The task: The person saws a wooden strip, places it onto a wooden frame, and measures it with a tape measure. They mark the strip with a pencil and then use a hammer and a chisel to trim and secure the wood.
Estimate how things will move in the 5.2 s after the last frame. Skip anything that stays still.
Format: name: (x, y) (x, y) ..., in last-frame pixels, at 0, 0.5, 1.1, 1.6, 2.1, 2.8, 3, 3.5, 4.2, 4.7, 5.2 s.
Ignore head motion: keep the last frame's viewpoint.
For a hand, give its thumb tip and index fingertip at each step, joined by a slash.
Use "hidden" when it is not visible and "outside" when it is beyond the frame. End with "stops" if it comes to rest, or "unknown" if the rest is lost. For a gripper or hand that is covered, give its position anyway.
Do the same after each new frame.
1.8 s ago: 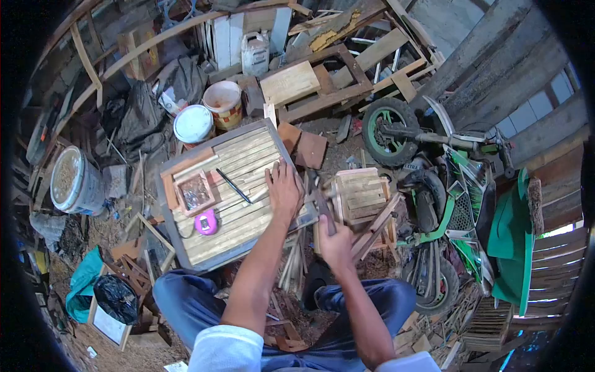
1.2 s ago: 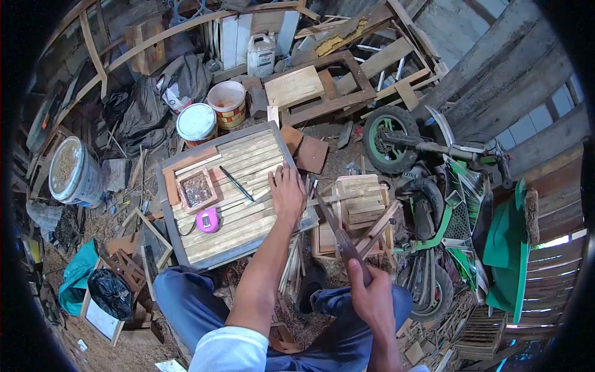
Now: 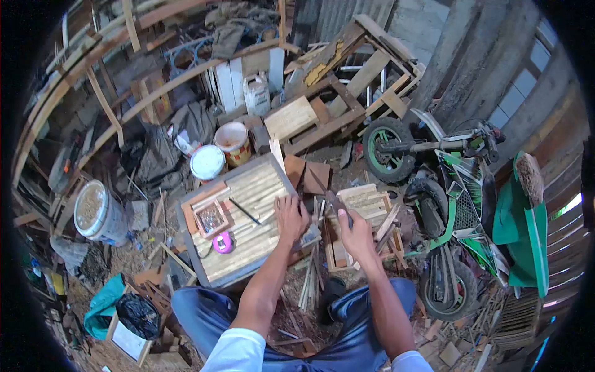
hand saw with brown handle: (333, 199) (314, 195) (281, 200) (270, 207) (273, 213) stops
short wooden strip: (297, 225) (296, 231) (248, 238) (248, 231) (260, 252) (239, 226) (252, 239) (268, 237) (315, 237) (389, 234) (392, 252)
short wooden strip: hidden hidden hidden hidden (269, 263) (278, 285) (273, 275) (272, 244) (328, 245) (402, 245) (403, 257)
left hand: (303, 205)/(298, 200) (296, 236)/(296, 232) (245, 253)/(245, 249) (237, 250)/(237, 244) (255, 253)/(255, 248) (222, 225)/(226, 223) (242, 236)/(243, 233) (260, 250)/(261, 244) (299, 255)/(299, 249) (389, 236)/(386, 221) (393, 259)/(399, 250)
right hand: (341, 212)/(345, 217) (329, 219)/(334, 216) (291, 235)/(295, 228) (281, 239)/(280, 224) (269, 246)/(268, 245) (268, 271)/(271, 263) (272, 256)/(276, 246) (276, 245)/(275, 239) (349, 237)/(349, 229) (414, 256)/(413, 253) (408, 264)/(409, 263)

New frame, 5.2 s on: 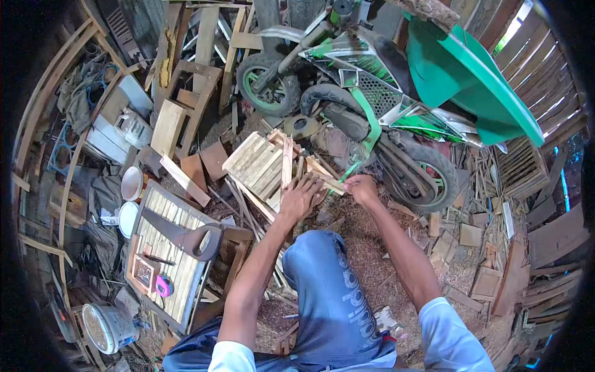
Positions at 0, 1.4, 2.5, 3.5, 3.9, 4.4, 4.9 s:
short wooden strip: (327, 182) (251, 197) (252, 180) stops
long thin wooden strip: hidden hidden (256, 226) (254, 227) (249, 231) (252, 244) (253, 251)
bundle of thin wooden sticks: (277, 265) (277, 265) (271, 248) (271, 255) (269, 256) stops
left hand: (319, 195)/(320, 182) (225, 229)/(227, 217) (273, 259)/(270, 259) (267, 255)/(270, 252) (262, 252)/(265, 250) (263, 252)/(267, 257) (262, 259)/(262, 263)
right hand: (344, 187)/(346, 185) (244, 197)/(247, 196) (283, 259)/(280, 249) (271, 252)/(271, 250) (264, 258)/(265, 254) (265, 258)/(263, 257) (268, 267)/(270, 266)

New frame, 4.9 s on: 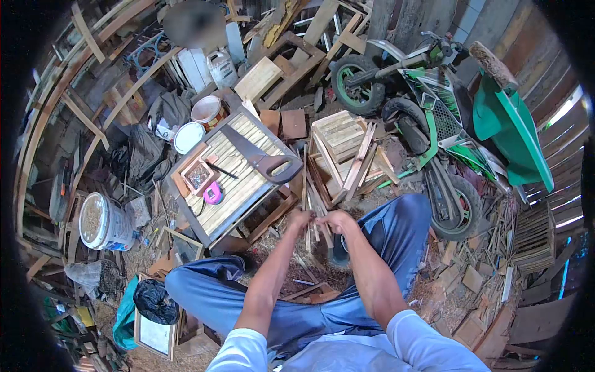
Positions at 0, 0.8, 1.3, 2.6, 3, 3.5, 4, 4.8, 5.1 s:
hand saw with brown handle: (258, 158) (258, 158) (258, 158) (258, 158) (257, 157) (304, 121) (322, 146) (305, 157) (305, 159)
long thin wooden strip: (308, 200) (309, 198) (304, 177) (223, 187) (217, 188) (225, 187) (240, 190) (246, 182) (247, 182)
bundle of thin wooden sticks: (318, 214) (308, 222) stops
left hand: (313, 210)/(308, 216) (311, 198)/(311, 203) (286, 226)/(285, 219) (230, 183)/(228, 177) (221, 188)/(222, 182) (234, 183)/(228, 180) (260, 180)/(254, 174) (278, 163)/(275, 159) (278, 162)/(276, 152)
right hand: (315, 218)/(316, 218) (316, 195)/(312, 202) (320, 127)/(312, 128) (266, 169)/(272, 163) (269, 184)/(273, 174) (315, 125)/(321, 143) (328, 162)/(331, 174) (318, 178)/(324, 194) (316, 176)/(324, 196)

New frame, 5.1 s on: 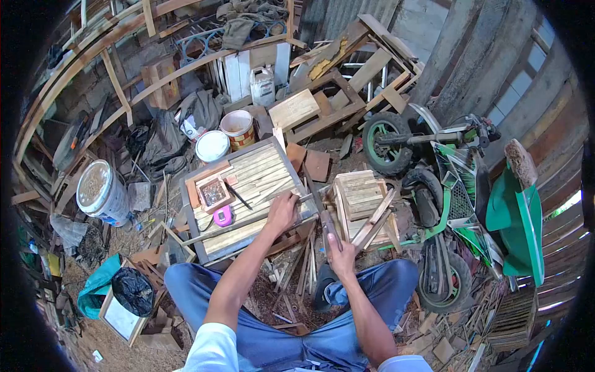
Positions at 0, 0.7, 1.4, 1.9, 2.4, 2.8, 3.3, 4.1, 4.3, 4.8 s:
hand saw with brown handle: (323, 212) (325, 216) (326, 214) (325, 221) (327, 225) (324, 217) (323, 214) (331, 224) stops
left hand: (295, 207)/(297, 197) (306, 205)/(303, 202) (307, 203)/(301, 200) (308, 196)/(300, 198) stops
right hand: (330, 235)/(331, 254) (332, 237)/(334, 256) (335, 236)/(337, 255) (331, 238)/(334, 251) (327, 245)/(331, 254) (323, 233)/(330, 250) (321, 227)/(327, 243) (327, 238)/(334, 253) (332, 243)/(339, 257) (328, 239)/(335, 248)

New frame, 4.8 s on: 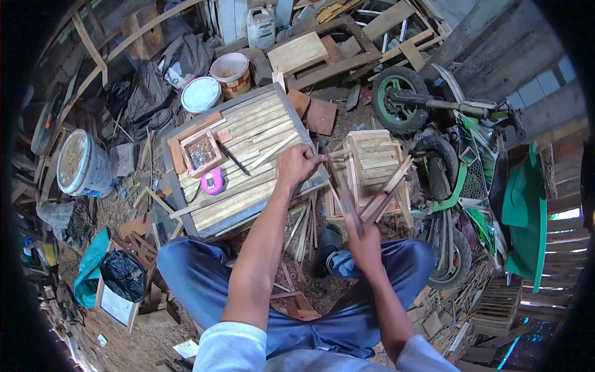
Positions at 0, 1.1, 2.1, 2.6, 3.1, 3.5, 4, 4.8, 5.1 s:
hand saw with brown handle: (344, 193) (346, 206) (337, 173) (341, 184) (344, 190) (334, 166) (339, 178) (336, 168) (351, 209)
right hand: (346, 219)/(351, 226) (353, 240)/(354, 256) (342, 191)/(348, 208) (346, 204)/(350, 211) (345, 208)/(348, 221) (340, 182)/(344, 199) (342, 197)/(348, 212) (343, 183)/(348, 203) (359, 243)/(363, 263)

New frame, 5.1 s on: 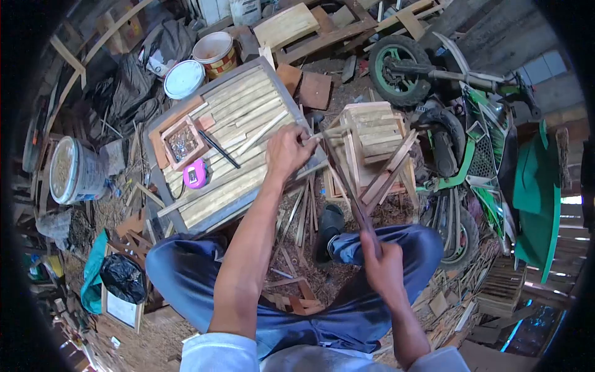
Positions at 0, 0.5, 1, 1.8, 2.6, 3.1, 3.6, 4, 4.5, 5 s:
hand saw with brown handle: (351, 195) (352, 188) (351, 197) (356, 186) (351, 183) (353, 190) (336, 166) (346, 191) (345, 190) (344, 186)
right hand: (361, 235)/(367, 256) (359, 221)/(362, 239) (363, 233)/(369, 256) (365, 224)/(366, 229) (360, 222)/(361, 226) (360, 215)/(360, 232) (350, 193)/(354, 217) (357, 218)/(358, 233) stops

